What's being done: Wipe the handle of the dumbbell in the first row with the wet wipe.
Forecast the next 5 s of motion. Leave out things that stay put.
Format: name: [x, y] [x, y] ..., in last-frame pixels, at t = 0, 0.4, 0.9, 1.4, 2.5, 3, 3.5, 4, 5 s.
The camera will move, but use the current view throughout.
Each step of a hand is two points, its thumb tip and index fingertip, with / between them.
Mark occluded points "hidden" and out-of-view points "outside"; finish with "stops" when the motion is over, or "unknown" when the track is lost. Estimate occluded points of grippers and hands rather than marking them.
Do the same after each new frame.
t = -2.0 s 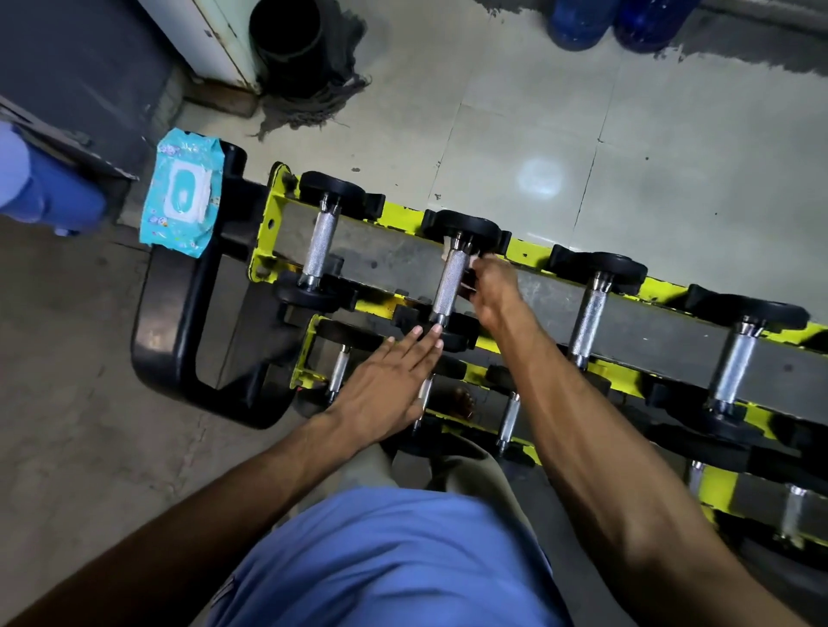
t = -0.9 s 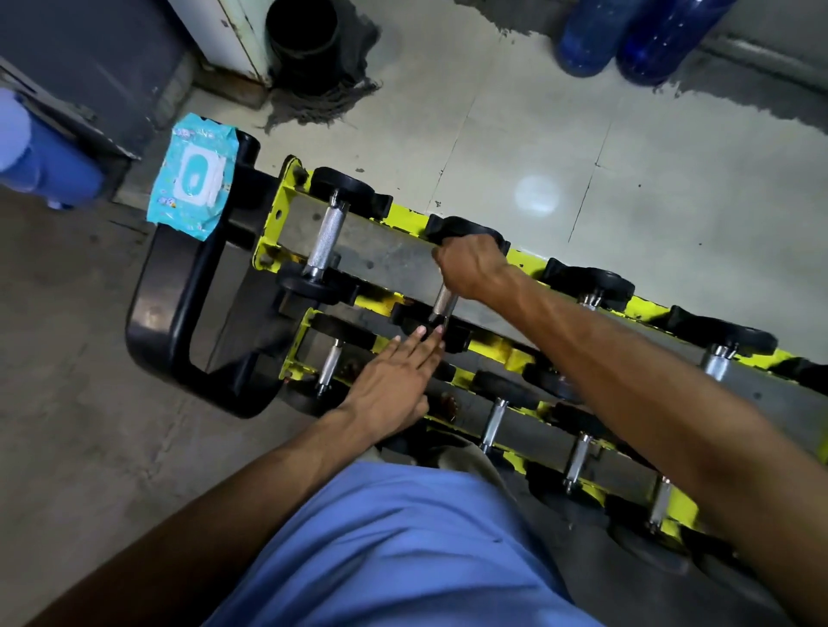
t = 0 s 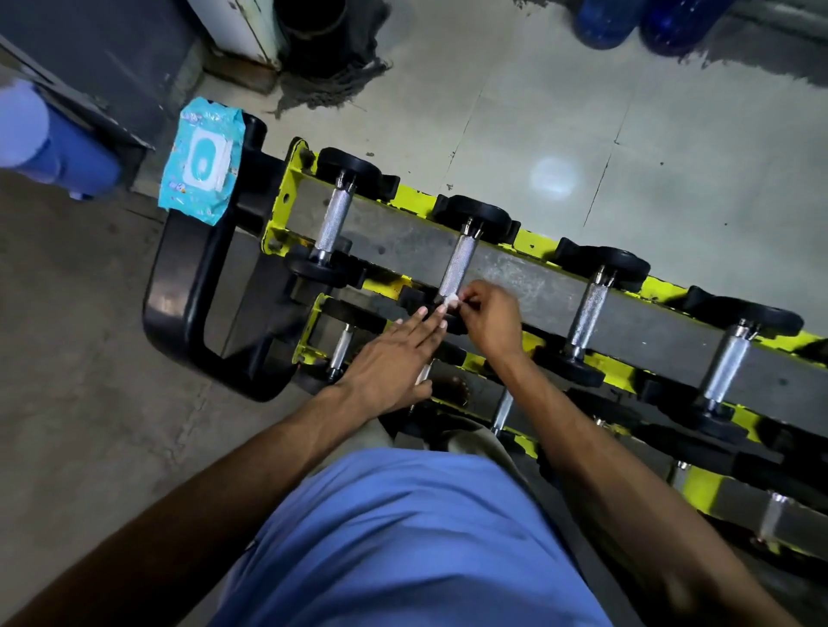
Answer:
white wet wipe: [452, 303] [459, 302] [480, 263] [463, 264] hidden [445, 264] [477, 254] hidden hidden
right hand: [455, 304]/[457, 303] [464, 310]/[455, 306] [481, 274]/[483, 258] [466, 267]/[470, 267] [447, 281]/[455, 287] [460, 264]/[454, 260] [473, 266]/[468, 257] [473, 258]/[469, 247] [447, 274]/[445, 271]

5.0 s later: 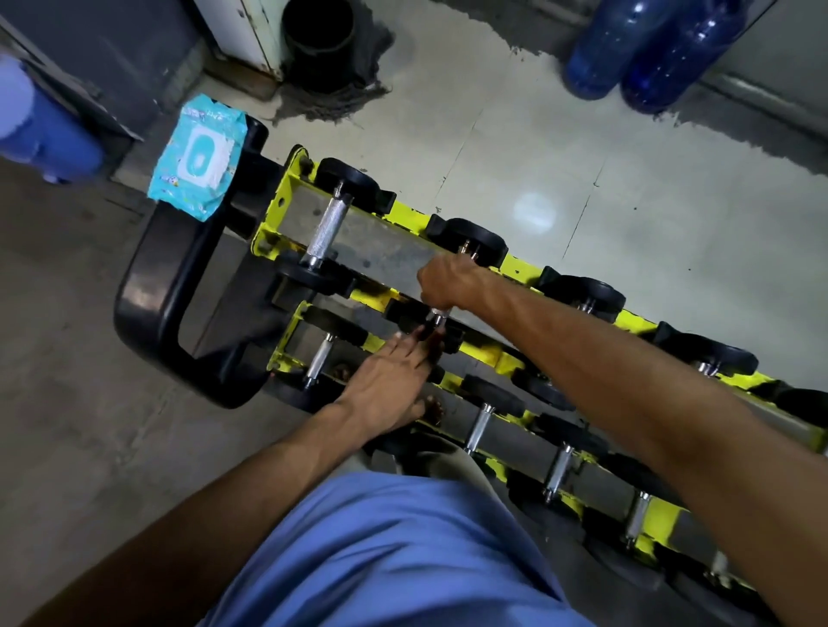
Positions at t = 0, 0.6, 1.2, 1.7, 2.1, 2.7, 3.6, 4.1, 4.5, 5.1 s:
white wet wipe: hidden hidden [439, 319] [463, 279] hidden hidden hidden [429, 300] [440, 296] [465, 272]
left hand: [422, 402]/[437, 338] [420, 396]/[431, 333] [418, 399]/[429, 335] [408, 394]/[431, 330] [399, 394]/[430, 333] [403, 399]/[430, 334] [421, 398]/[435, 337] [419, 400]/[433, 335] [418, 401]/[431, 334] [410, 400]/[430, 334]
right hand: [434, 289]/[432, 286] [433, 314]/[431, 312] [448, 321]/[448, 324] [469, 285]/[466, 268] [458, 275]/[457, 264] [458, 286]/[444, 273] [430, 306]/[418, 310] [440, 294]/[430, 291] [452, 303]/[452, 293] [457, 289]/[455, 274]

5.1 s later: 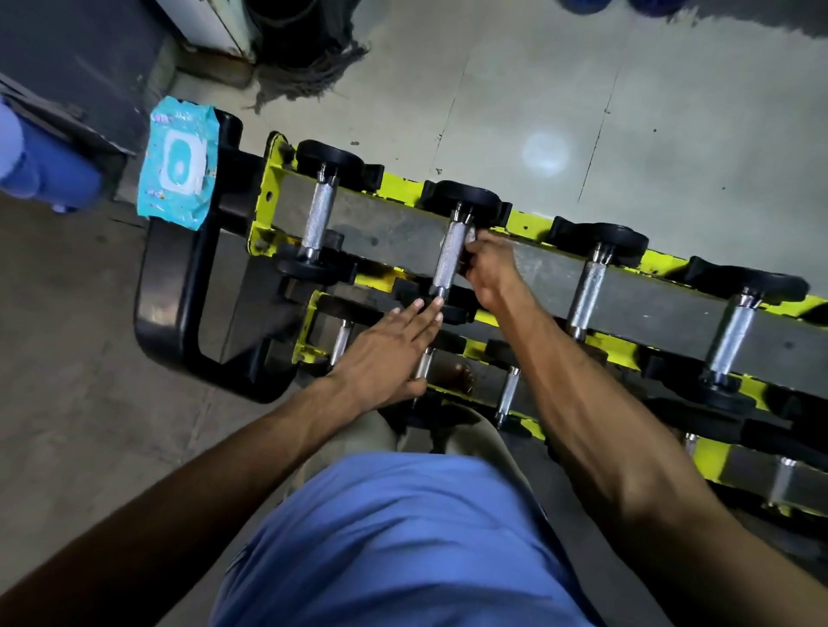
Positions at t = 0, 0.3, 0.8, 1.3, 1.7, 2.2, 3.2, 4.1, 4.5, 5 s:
white wet wipe: [470, 238] [464, 229] [454, 214] [440, 255] [429, 287] [456, 281] [440, 227] [491, 287] [533, 285] [582, 283]
left hand: [429, 379]/[440, 310] [420, 378]/[439, 309] [422, 377]/[439, 309] [431, 363]/[449, 304] [416, 375]/[435, 318] [412, 373]/[437, 308] [405, 373]/[435, 308] [439, 381]/[458, 319] [537, 413]/[566, 356] [571, 415]/[585, 354]
right hand: [464, 257]/[459, 242] [468, 244]/[463, 236] [475, 245]/[456, 220] [431, 297]/[437, 300] [432, 288]/[428, 287] [458, 293]/[444, 292] [459, 240]/[453, 232] [502, 287]/[487, 275] [572, 335]/[562, 330] [596, 294]/[592, 290]

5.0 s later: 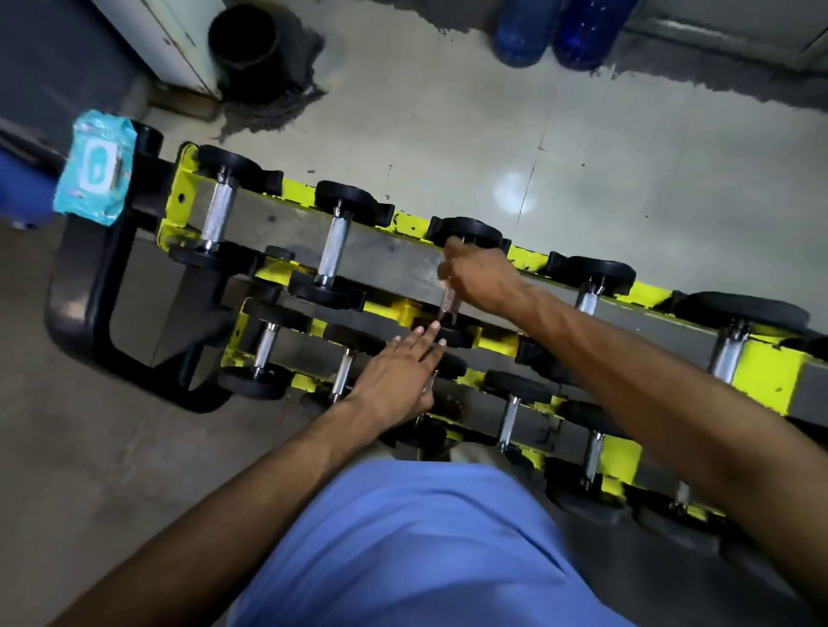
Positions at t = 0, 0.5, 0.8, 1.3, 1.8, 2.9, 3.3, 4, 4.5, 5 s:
white wet wipe: [444, 271] [468, 291] [472, 282] [464, 265] [456, 247] [452, 299] [451, 318] [456, 314] hidden hidden
right hand: [455, 281]/[454, 278] [472, 297]/[469, 289] [471, 294]/[464, 279] [468, 267]/[468, 255] [474, 275]/[460, 251] [444, 321]/[434, 321] [458, 321]/[461, 319] [458, 320]/[450, 319] [431, 312]/[437, 308] [435, 310]/[436, 312]

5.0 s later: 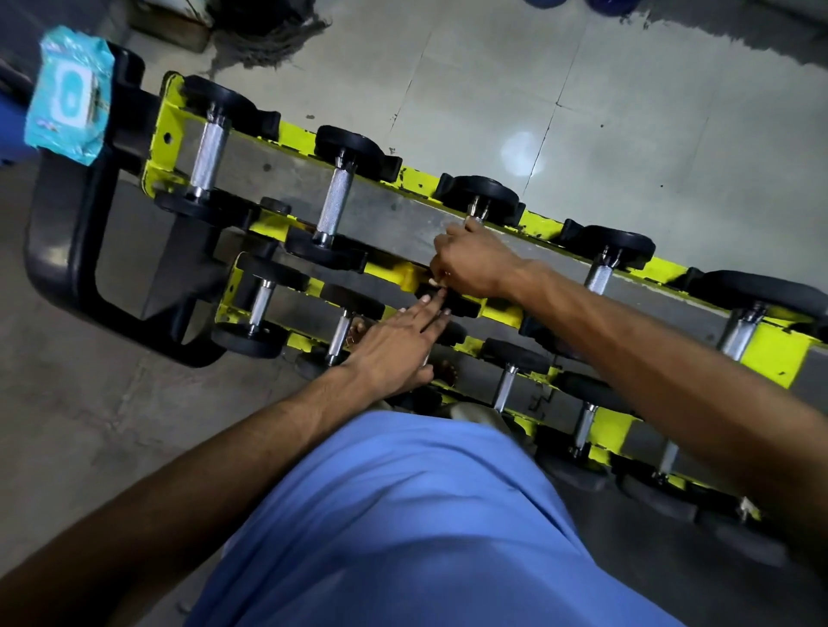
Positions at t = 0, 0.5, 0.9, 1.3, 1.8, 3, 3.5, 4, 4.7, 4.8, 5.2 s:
white wet wipe: hidden hidden hidden hidden [460, 267] [478, 217] hidden hidden [449, 263] [453, 263] [470, 261]
right hand: [443, 274]/[444, 276] [447, 279]/[453, 275] [448, 272]/[453, 273] [437, 271]/[449, 271] [464, 278]/[471, 275] [479, 222]/[487, 219] [498, 240]/[469, 212] [454, 267]/[460, 274] [462, 257]/[449, 254] [455, 286]/[450, 284] [470, 270]/[478, 265]

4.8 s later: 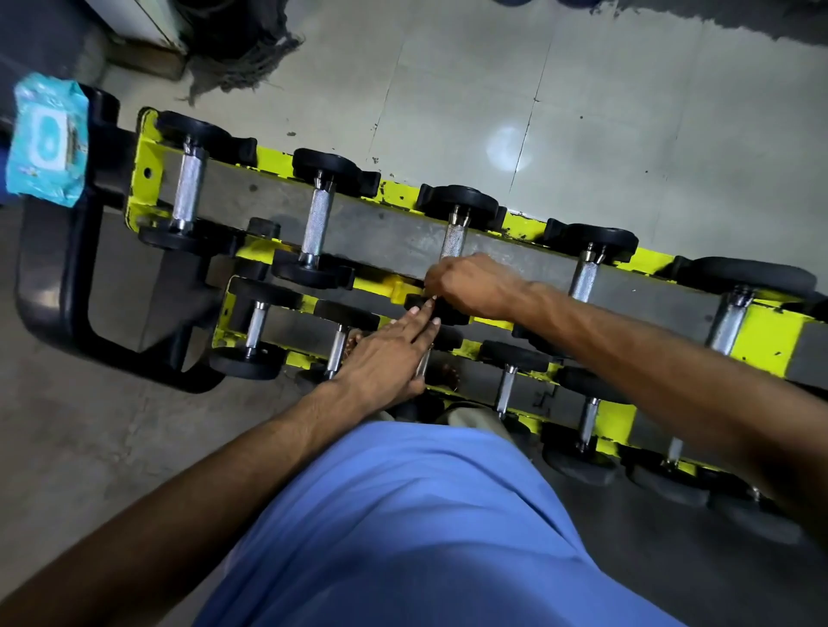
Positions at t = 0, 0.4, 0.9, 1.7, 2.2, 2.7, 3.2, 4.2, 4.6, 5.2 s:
white wet wipe: [438, 273] [455, 270] hidden hidden hidden [436, 289] [439, 289] hidden hidden hidden
right hand: [442, 296]/[437, 294] [455, 279]/[463, 273] [467, 241]/[466, 230] [463, 243]/[448, 231] [446, 252]/[444, 250] [439, 279]/[439, 279] [450, 293]/[449, 286] [459, 243]/[454, 232] [463, 238]/[467, 230] [454, 237]/[444, 227]

